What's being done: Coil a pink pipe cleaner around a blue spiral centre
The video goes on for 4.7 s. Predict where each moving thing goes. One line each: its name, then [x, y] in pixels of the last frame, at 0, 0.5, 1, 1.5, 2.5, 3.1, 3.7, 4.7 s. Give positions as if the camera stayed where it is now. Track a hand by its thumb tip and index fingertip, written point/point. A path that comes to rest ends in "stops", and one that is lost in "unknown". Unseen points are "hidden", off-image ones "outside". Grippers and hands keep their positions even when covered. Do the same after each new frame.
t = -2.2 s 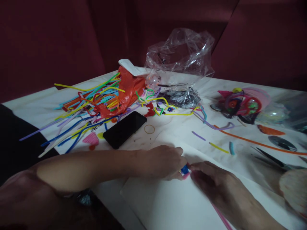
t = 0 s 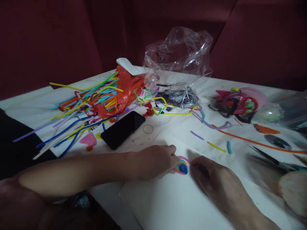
pink pipe cleaner: [188, 164] [186, 162] [187, 164] [189, 167] [185, 176] [180, 174] [184, 177] [188, 175]
left hand: [174, 174]/[175, 166] [174, 171]/[172, 166] [176, 169]/[176, 170] [182, 173]/[179, 171] [181, 175]/[181, 170] [175, 171]/[176, 162] [180, 173]/[175, 162] [183, 176]/[182, 172]
right hand: [194, 167]/[192, 170] [192, 166]/[190, 169] [192, 169]/[190, 174] [193, 173]/[190, 178] [190, 177]/[184, 179] [188, 172]/[183, 178] [191, 176]/[184, 174] [195, 178]/[190, 176]

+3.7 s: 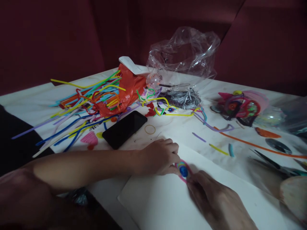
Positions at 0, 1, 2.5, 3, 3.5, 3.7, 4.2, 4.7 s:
pink pipe cleaner: [187, 179] [191, 177] [191, 176] [192, 177] [193, 176] [193, 176] [194, 175] [195, 173]
left hand: [182, 175]/[177, 164] [185, 178]/[184, 173] [189, 180]/[188, 171] [190, 179]/[187, 171] [189, 176]/[187, 171] [189, 175]/[186, 170] [188, 175]/[188, 171] [189, 174]/[191, 165]
right hand: [194, 179]/[187, 176] [198, 180]/[192, 178] [200, 178]/[191, 176] [197, 178]/[195, 182] [202, 181]/[199, 186] [201, 182]/[196, 173] [207, 182]/[194, 175] [209, 181]/[193, 175]

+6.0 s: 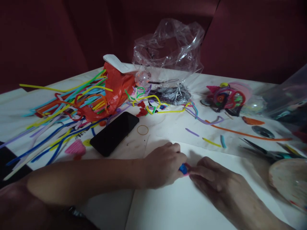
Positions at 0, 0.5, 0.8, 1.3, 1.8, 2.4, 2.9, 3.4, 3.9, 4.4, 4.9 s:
left hand: [185, 172]/[180, 169] [185, 179]/[180, 167] [184, 179]/[178, 165] [185, 180]/[178, 166] [183, 179]/[177, 167] [184, 172]/[179, 169] [189, 171]/[184, 170] [190, 176]/[186, 175] [190, 176]/[185, 172] [182, 187]/[184, 166] [184, 176]/[180, 164]
right hand: [199, 175]/[188, 176] [197, 168]/[189, 170] [193, 164]/[185, 167] [196, 173]/[184, 174] [198, 170]/[196, 178] [196, 168]/[196, 175] [197, 170]/[197, 174] [200, 173]/[196, 175] [205, 181]/[189, 171] [205, 186]/[191, 174] [207, 193]/[192, 172]

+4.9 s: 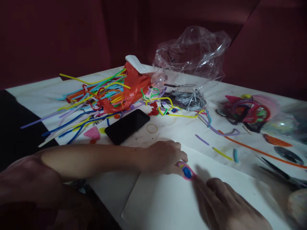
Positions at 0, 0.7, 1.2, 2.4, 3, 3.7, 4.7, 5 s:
pink pipe cleaner: [192, 176] [196, 179] [195, 179] [195, 179] [195, 179] [194, 179] [197, 184] [197, 182]
left hand: [188, 178]/[184, 166] [187, 176]/[188, 166] [185, 176]/[183, 169] [186, 178]/[185, 168] [188, 177]/[192, 171] [184, 173]/[189, 175] [184, 173]/[186, 178] [185, 173]/[188, 178]
right hand: [209, 200]/[196, 177] [204, 177]/[202, 180] [200, 174]/[198, 176] [201, 181]/[195, 179] [202, 178]/[199, 183] [202, 178]/[198, 180] [203, 184]/[202, 191] [202, 184]/[202, 190]

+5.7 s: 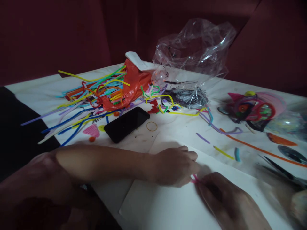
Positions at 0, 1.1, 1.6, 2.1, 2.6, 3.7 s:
pink pipe cleaner: [195, 180] [191, 189] [195, 186] [196, 184] [197, 183] [196, 182]
left hand: [191, 179]/[189, 176] [181, 173]/[188, 175] [183, 171]/[187, 176] [183, 172]/[188, 176] [183, 176]/[186, 176] [183, 172]/[187, 170]
right hand: [200, 182]/[202, 189] [197, 194]/[194, 199] [200, 186]/[201, 193] [202, 186]/[203, 193] [202, 183]/[205, 192] [202, 182]/[203, 187]

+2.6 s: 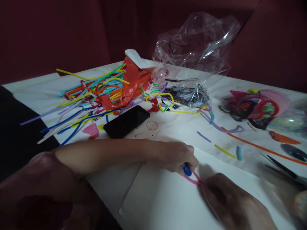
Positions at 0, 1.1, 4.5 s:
pink pipe cleaner: [198, 183] [197, 181] [195, 173]
left hand: [183, 175]/[186, 175] [184, 171]/[188, 170] [186, 174]/[183, 169]
right hand: [203, 183]/[206, 192] [203, 181]/[204, 186] [200, 168]/[198, 172]

